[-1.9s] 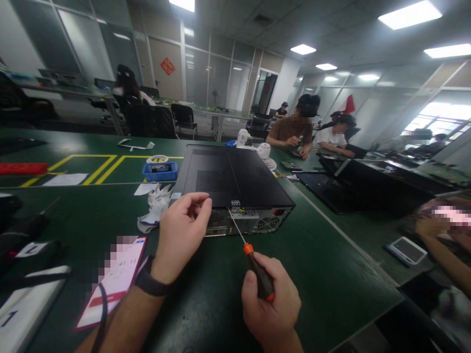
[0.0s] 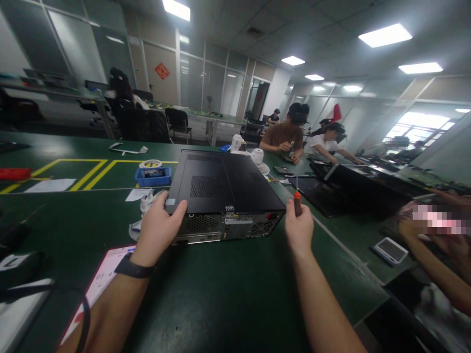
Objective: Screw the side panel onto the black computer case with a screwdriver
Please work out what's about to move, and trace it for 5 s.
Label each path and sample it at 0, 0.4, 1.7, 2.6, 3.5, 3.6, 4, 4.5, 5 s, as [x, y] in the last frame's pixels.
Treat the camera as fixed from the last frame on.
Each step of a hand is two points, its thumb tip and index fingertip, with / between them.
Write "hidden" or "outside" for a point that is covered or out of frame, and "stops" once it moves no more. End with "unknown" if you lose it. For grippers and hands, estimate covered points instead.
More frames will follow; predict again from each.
orange and black screwdriver: [297, 199] [295, 197] [320, 207] [320, 209] [320, 211] [320, 211] [316, 210] stops
black computer case: [224, 190] [222, 190] [240, 200] [242, 200] [242, 199] [242, 199] [238, 197] stops
right hand: [290, 200]/[290, 208] [286, 203]/[286, 210] [307, 213]/[307, 219] [310, 215]/[308, 223] [309, 215]/[308, 223] [308, 216]/[307, 224] [305, 215]/[304, 221] [307, 215]/[306, 220] [307, 212]/[306, 218]

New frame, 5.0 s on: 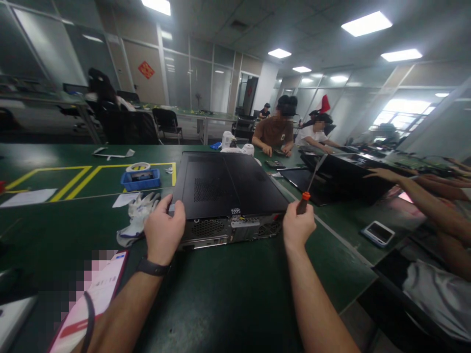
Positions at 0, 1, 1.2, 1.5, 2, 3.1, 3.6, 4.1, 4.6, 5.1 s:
orange and black screwdriver: [305, 198] [269, 240] [262, 254] [256, 268] [255, 263] [252, 264] stops
left hand: [181, 201]/[175, 195] [184, 201]/[177, 187] [203, 209]/[206, 198] [217, 220]/[219, 211] stops
right hand: [296, 202]/[295, 208] [270, 254]/[283, 248] [263, 267]/[274, 270] [262, 284]/[270, 287] [261, 277]/[266, 278] [259, 285]/[261, 276] stops

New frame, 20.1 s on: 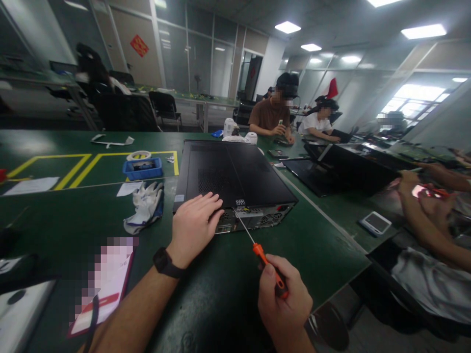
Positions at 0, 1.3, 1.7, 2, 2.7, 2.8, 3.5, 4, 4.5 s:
left hand: [221, 211]/[223, 202] [223, 213]/[228, 203] [241, 217]/[238, 220] [243, 211]/[240, 216] [241, 208]/[240, 214] [240, 208]/[240, 214] [234, 209]/[239, 213] stops
right hand: [267, 267]/[267, 260] [270, 264]/[274, 257] [273, 264]/[274, 257] [274, 262]/[274, 257] [270, 267]/[269, 262] [268, 268]/[269, 261] [263, 274]/[266, 267] stops

